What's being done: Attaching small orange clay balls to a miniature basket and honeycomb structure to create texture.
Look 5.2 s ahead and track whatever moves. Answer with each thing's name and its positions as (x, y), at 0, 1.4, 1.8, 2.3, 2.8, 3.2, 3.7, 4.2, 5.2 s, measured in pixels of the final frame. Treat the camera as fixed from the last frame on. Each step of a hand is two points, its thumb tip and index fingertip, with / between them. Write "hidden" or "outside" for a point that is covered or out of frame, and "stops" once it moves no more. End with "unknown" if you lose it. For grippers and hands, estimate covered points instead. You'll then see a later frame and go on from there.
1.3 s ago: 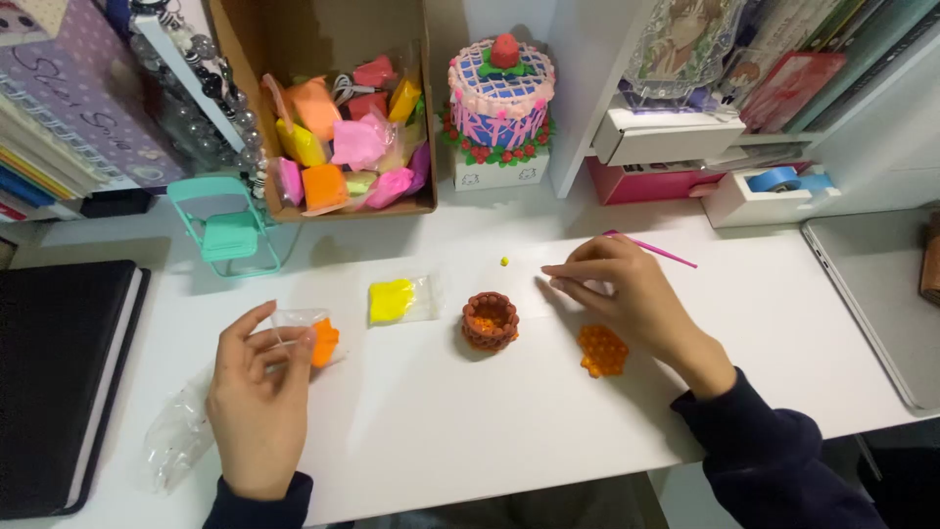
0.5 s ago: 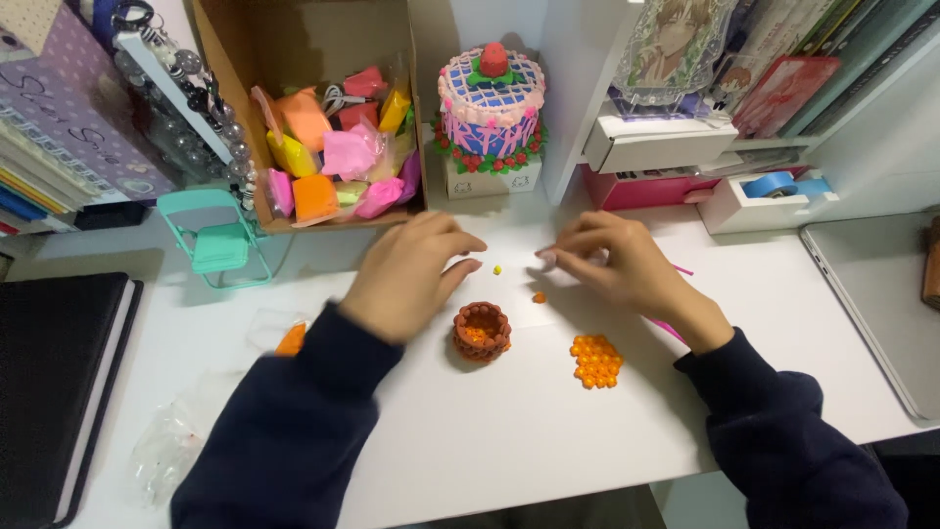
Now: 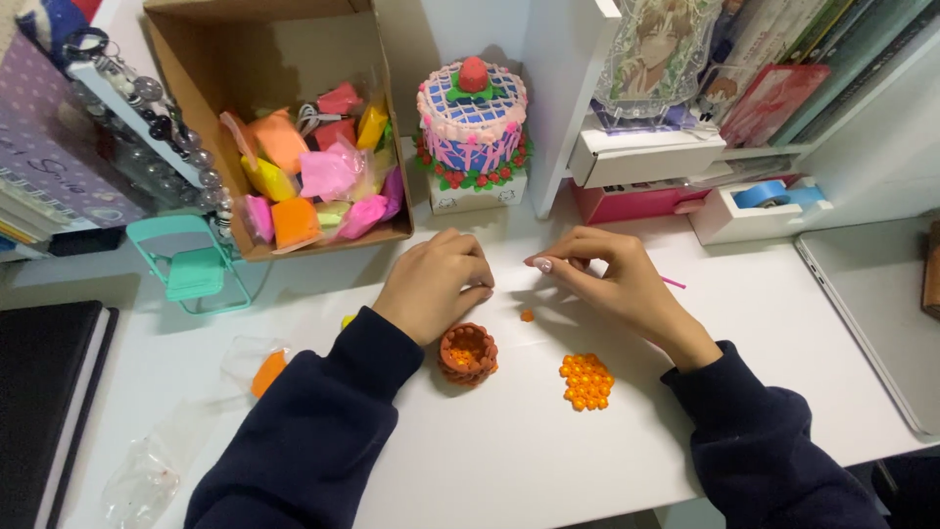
small lump of orange clay: (527, 316) (527, 316) (527, 316) (527, 316) (527, 316) (527, 316) hidden hidden (505, 286)
tiny yellow clay ball: hidden hidden hidden hidden hidden hidden hidden (570, 320) (548, 314)
left hand: (485, 294)/(483, 289) (510, 299)/(510, 265) (467, 293)/(470, 259) (464, 289)/(478, 277) (478, 280)/(486, 272) (479, 281)/(488, 273) (540, 331)/(543, 307) (512, 293)/(518, 287) (508, 270)/(508, 286)
right hand: (541, 268)/(533, 265) (556, 276)/(555, 258) (575, 305)/(574, 290) (587, 299)/(563, 302) (597, 367)/(572, 315) (601, 397)/(574, 338) (621, 388)/(575, 336) (655, 335)/(574, 313) (583, 308)/(571, 294)

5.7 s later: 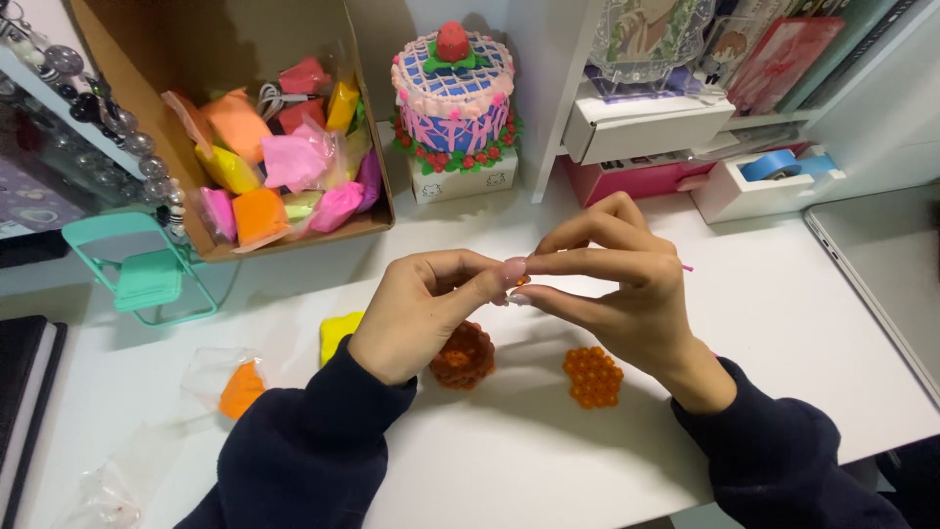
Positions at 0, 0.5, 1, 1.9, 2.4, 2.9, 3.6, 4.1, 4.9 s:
left hand: (515, 270)/(517, 288) (516, 275)/(524, 283) (504, 274)/(500, 252) stops
right hand: (515, 291)/(523, 268) (546, 270)/(546, 262) (573, 285)/(573, 273) (612, 321)/(566, 288) (632, 316)/(574, 287) (634, 307)/(580, 290) (658, 319)/(584, 286) (656, 310)/(581, 296) (637, 345)/(577, 312)

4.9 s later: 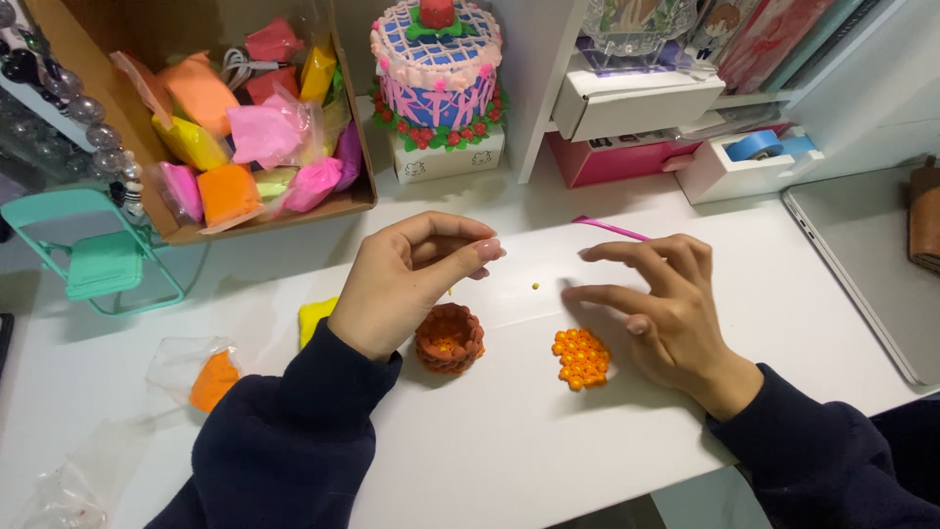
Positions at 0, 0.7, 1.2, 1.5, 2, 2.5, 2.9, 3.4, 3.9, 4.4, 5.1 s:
left hand: (492, 252)/(489, 240) (492, 252)/(488, 240) (488, 256)/(486, 240) (492, 256)/(489, 243) (490, 249)/(495, 244) (500, 247)/(504, 259) (503, 254)/(514, 270) (489, 252)/(493, 242) (493, 244)/(492, 234) stops
right hand: (633, 326)/(568, 295) (667, 295)/(572, 279) (631, 290)/(538, 280) (629, 285)/(538, 283) (562, 261)/(555, 227) (511, 263)/(507, 238) (510, 264)/(511, 250) (588, 262)/(576, 245) (575, 273)/(570, 271) (628, 302)/(584, 279) (634, 328)/(586, 299)

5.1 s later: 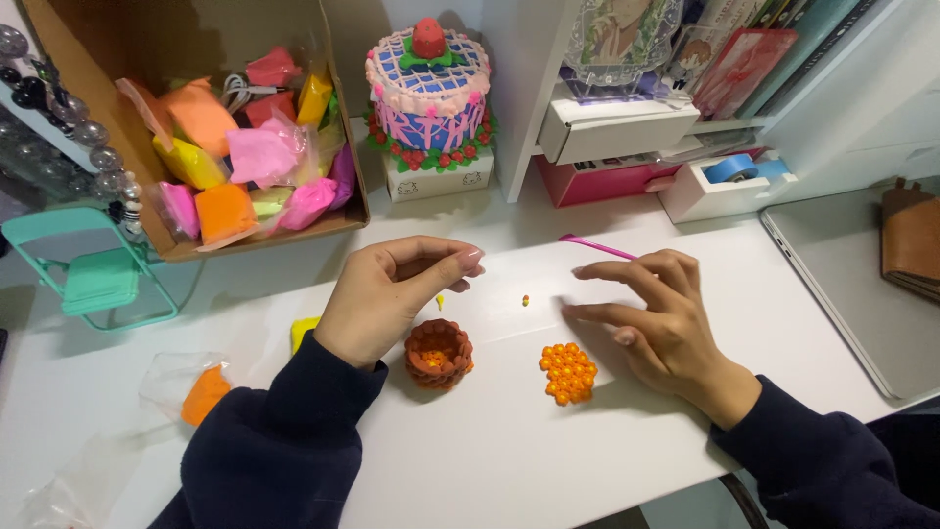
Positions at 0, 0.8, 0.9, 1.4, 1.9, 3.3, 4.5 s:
left hand: (477, 260)/(475, 250) (475, 261)/(474, 250) (473, 259)/(474, 250) (477, 260)/(477, 252) (477, 259)/(475, 249) (472, 249)/(488, 272) (482, 261)/(478, 243)
right hand: (614, 339)/(570, 312) (619, 364)/(568, 314) (634, 362)/(584, 319) (643, 353)/(580, 314) (609, 339)/(532, 298) (488, 270)/(481, 235) (573, 282)/(570, 266)

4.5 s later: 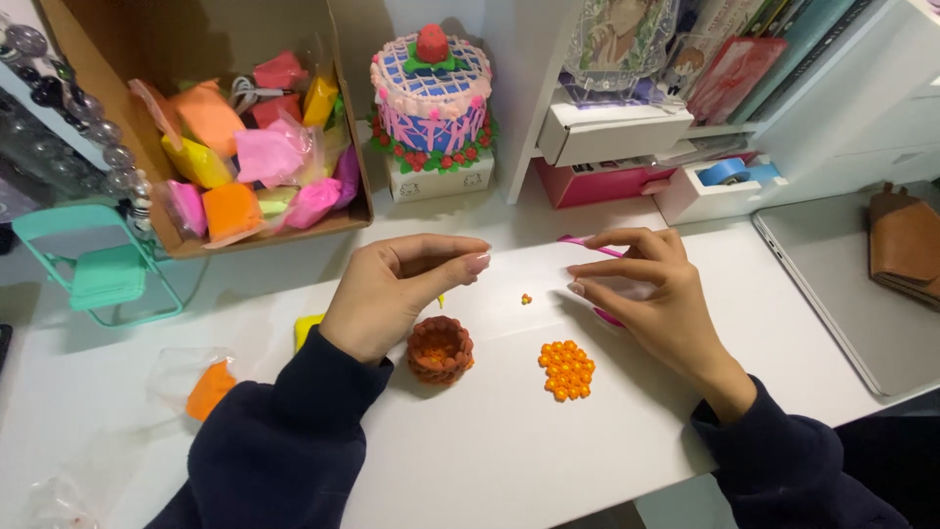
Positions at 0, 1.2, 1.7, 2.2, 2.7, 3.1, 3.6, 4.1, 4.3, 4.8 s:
right hand: (573, 283)/(571, 267) (599, 299)/(569, 282) (626, 295)/(576, 293) (613, 316)/(571, 306) (653, 287)/(575, 292) (593, 303)/(526, 292) (573, 320)/(525, 298) (572, 325)/(530, 293) (567, 323)/(529, 295) (561, 328)/(528, 294)

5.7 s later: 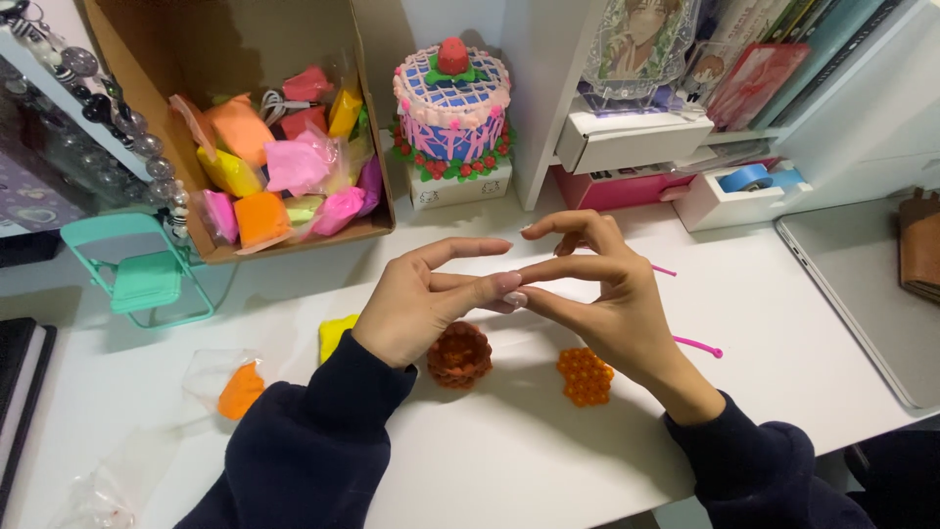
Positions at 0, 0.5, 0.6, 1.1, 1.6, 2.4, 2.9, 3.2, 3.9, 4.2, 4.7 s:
left hand: (518, 285)/(512, 248) (511, 281)/(499, 244) (512, 284)/(501, 246) (509, 279)/(505, 247) (500, 253)/(500, 255) (501, 257)/(497, 242) (500, 260)/(495, 243) stops
right hand: (515, 294)/(515, 279) (572, 280)/(572, 264) (582, 287)/(584, 268) (592, 299)/(575, 294) (608, 309)/(570, 299) (630, 308)/(582, 302) (641, 326)/(566, 301) (618, 338)/(570, 305) (625, 320)/(572, 294) (644, 319)/(571, 296) (633, 328)/(567, 299)

